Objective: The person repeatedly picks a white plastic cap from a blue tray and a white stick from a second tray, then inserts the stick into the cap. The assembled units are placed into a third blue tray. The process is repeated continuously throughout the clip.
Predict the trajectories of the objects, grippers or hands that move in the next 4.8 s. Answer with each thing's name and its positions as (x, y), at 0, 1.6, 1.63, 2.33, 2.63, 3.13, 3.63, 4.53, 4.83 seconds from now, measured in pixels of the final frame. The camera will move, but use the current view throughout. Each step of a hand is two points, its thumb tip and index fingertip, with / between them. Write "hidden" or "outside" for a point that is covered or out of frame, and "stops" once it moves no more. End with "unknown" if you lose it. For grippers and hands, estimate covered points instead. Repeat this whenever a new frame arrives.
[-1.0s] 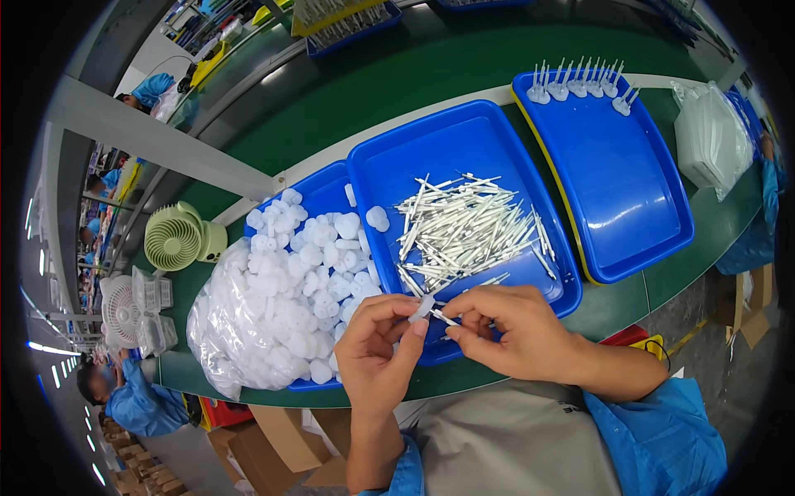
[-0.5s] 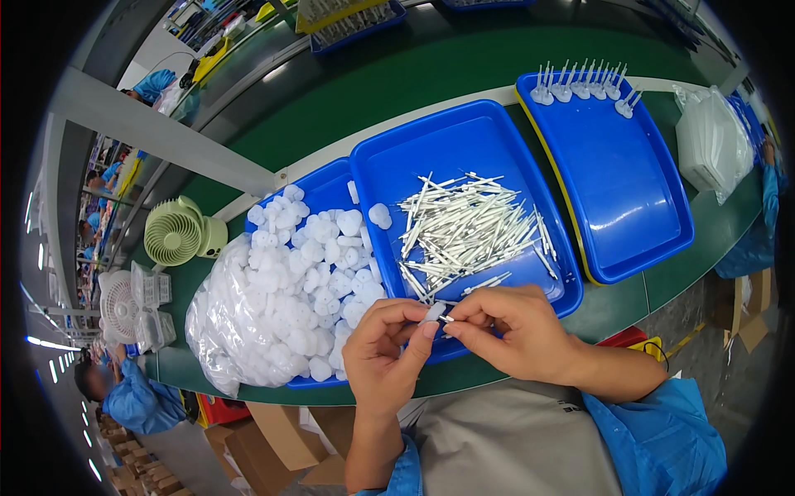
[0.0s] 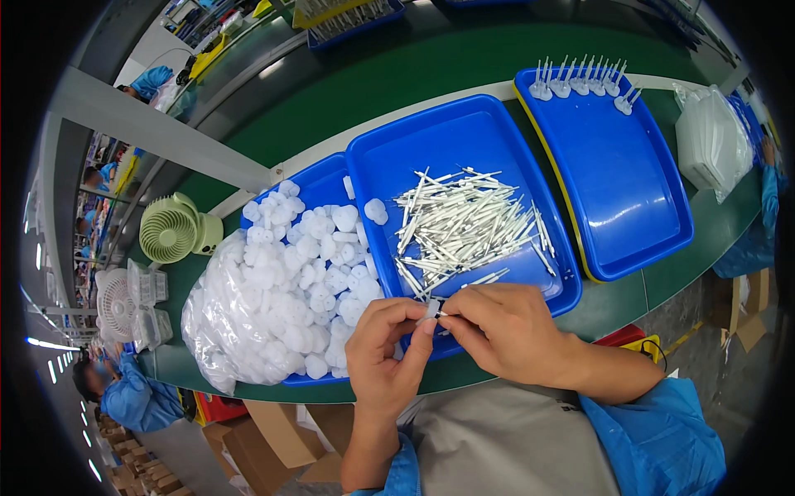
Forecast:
white heart-shaped plastic cap: (431, 309) (409, 297) (406, 296) (420, 299) (419, 298) (423, 307) (426, 310) (426, 312) (427, 318)
thin white stick: hidden (436, 320) (433, 321) (432, 332) (442, 331) (445, 333) (447, 340) hidden hidden
left hand: (429, 323)/(422, 308) (398, 314)/(392, 301) (395, 313)/(389, 301) (411, 315)/(403, 287) (415, 317)/(406, 293) (426, 321)/(414, 303) (427, 319)/(417, 308) (430, 330)/(417, 316) (427, 334)/(422, 315)
right hand: (446, 324)/(457, 317) (486, 298)/(483, 286) (486, 297)/(483, 285) (454, 315)/(454, 302) (459, 320)/(460, 310) (445, 324)/(448, 315) (449, 327)/(455, 319) (447, 329)/(445, 314) (450, 335)/(444, 316)

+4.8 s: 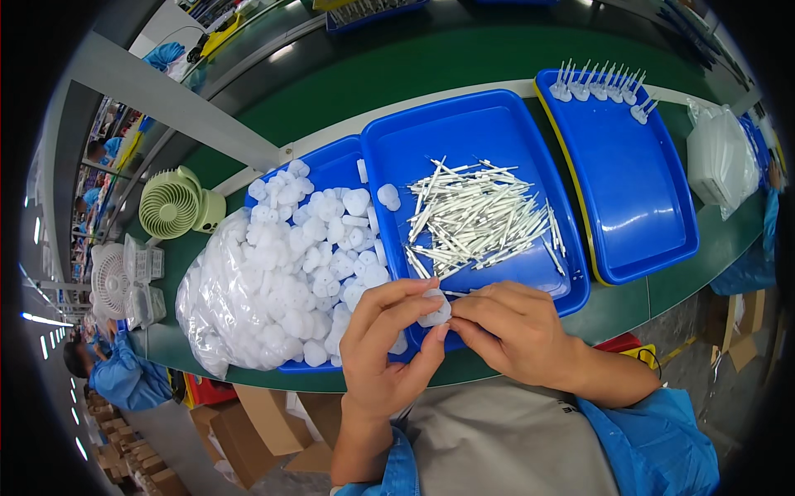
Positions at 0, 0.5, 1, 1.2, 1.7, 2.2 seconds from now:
white heart-shaped plastic cap: (435, 310) (438, 318) (449, 320) (452, 320) (427, 317) (427, 294)
thin white stick: hidden hidden hidden hidden (455, 330) (434, 332)
left hand: (434, 326)/(432, 306) (445, 334)/(437, 317) (451, 335)/(448, 313) (450, 335)/(447, 314) (435, 333)/(424, 315) (412, 307)/(404, 277)
right hand: (457, 328)/(453, 309) (459, 337)/(455, 315) (465, 336)/(462, 322) (465, 336)/(462, 321) (485, 299)/(486, 288) (454, 317)/(458, 298)

